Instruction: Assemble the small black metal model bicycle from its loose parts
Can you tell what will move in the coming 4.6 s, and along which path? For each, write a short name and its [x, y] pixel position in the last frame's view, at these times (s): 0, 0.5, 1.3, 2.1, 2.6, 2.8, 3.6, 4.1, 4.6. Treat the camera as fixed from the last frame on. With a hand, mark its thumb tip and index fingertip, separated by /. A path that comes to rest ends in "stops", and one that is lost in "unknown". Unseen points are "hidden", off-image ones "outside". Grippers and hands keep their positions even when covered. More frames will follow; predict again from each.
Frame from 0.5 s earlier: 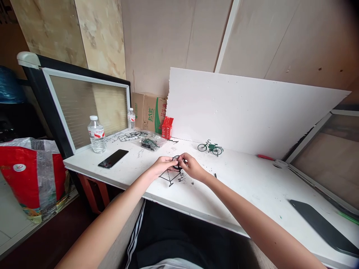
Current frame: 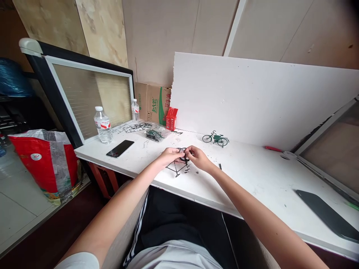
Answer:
right hand: [186, 151]/[186, 154] [187, 152]/[188, 155] [188, 156]/[186, 155] [189, 158]/[184, 154] [189, 158]/[184, 155] [190, 157]/[185, 155] [192, 157]/[186, 156] [187, 157]/[186, 157] [187, 157]/[186, 157]

